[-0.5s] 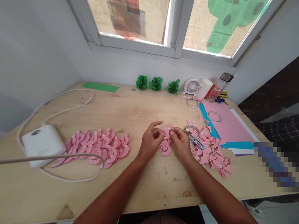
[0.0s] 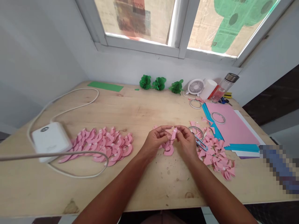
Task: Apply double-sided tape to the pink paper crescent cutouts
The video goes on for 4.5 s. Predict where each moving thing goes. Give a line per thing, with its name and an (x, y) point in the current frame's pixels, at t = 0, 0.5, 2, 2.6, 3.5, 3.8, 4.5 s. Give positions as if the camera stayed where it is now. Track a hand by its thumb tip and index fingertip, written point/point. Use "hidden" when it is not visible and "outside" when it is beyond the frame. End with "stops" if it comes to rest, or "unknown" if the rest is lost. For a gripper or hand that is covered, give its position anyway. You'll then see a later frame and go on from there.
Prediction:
left hand: (172, 137)/(172, 129) (172, 137)/(175, 129) (172, 136)/(166, 121) (172, 135)/(169, 125) (173, 138)/(172, 140) (170, 134)/(168, 136) (169, 134)/(169, 136)
right hand: (177, 131)/(175, 128) (176, 133)/(173, 129) (177, 131)/(177, 131) (175, 133)/(180, 123) (177, 132)/(182, 123) (178, 131)/(181, 124) (172, 134)/(171, 134)

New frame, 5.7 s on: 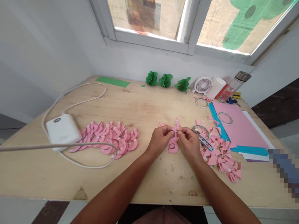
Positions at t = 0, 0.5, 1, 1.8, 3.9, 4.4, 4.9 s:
pink paper crescent cutout: (176, 129) (177, 130) (175, 130) (178, 130) (172, 125) (172, 124) hidden
right hand: (178, 132)/(177, 132) (178, 132)/(176, 133) (178, 133)/(174, 132) (178, 134)/(177, 134) outside unknown

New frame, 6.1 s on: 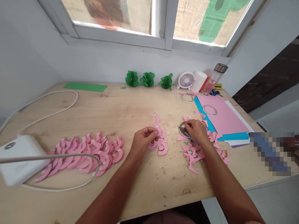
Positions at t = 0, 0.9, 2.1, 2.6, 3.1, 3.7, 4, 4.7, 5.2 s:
pink paper crescent cutout: (157, 125) (158, 125) (160, 125) (163, 124) stops
right hand: (187, 125)/(186, 128) (187, 123)/(187, 124) (164, 130)/(163, 130) (165, 131)/(163, 131) (163, 133)/(162, 134) (164, 133)/(163, 135) (164, 134)/(163, 135) stops

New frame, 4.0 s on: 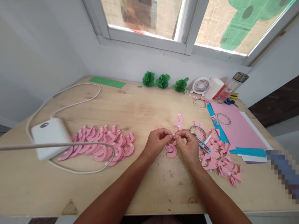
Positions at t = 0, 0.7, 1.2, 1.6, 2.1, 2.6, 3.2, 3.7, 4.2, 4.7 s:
pink paper crescent cutout: (178, 126) (178, 126) (178, 126) (178, 125) (175, 128) (180, 128) (183, 126) (173, 129) (172, 128) (166, 134)
left hand: (175, 136)/(174, 138) (174, 136)/(174, 139) (172, 136)/(172, 139) (172, 137)/(172, 139) (171, 135)/(171, 138) (175, 135)/(174, 138) (173, 133)/(171, 136) (173, 135)/(174, 133) (176, 136)/(172, 134) (171, 132)/(166, 128)
right hand: (177, 137)/(175, 137) (177, 137)/(175, 138) (177, 137)/(173, 138) (178, 138)/(173, 137) (180, 136)/(178, 133) (176, 134)/(175, 136) (178, 134)/(177, 135) (176, 136)/(176, 139) (175, 135)/(175, 140) (171, 138)/(172, 141)

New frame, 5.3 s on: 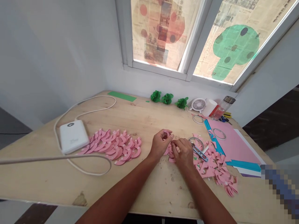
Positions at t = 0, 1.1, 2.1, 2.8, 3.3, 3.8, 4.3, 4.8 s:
pink paper crescent cutout: (169, 137) (171, 136) (170, 137) (174, 142) stops
left hand: (174, 136)/(173, 135) (173, 134)/(172, 129) (174, 136)/(172, 135) (177, 140)/(175, 138) stops
right hand: (173, 144)/(172, 145) (173, 142)/(176, 148) (178, 140)/(175, 147) (195, 142)/(192, 142) (194, 143)/(191, 142) (195, 143)/(192, 144) stops

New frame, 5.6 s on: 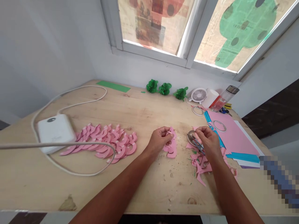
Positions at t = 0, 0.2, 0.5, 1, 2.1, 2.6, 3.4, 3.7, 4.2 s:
right hand: (196, 130)/(196, 132) (181, 134)/(181, 135) (174, 132)/(173, 133) (176, 133)/(175, 134) stops

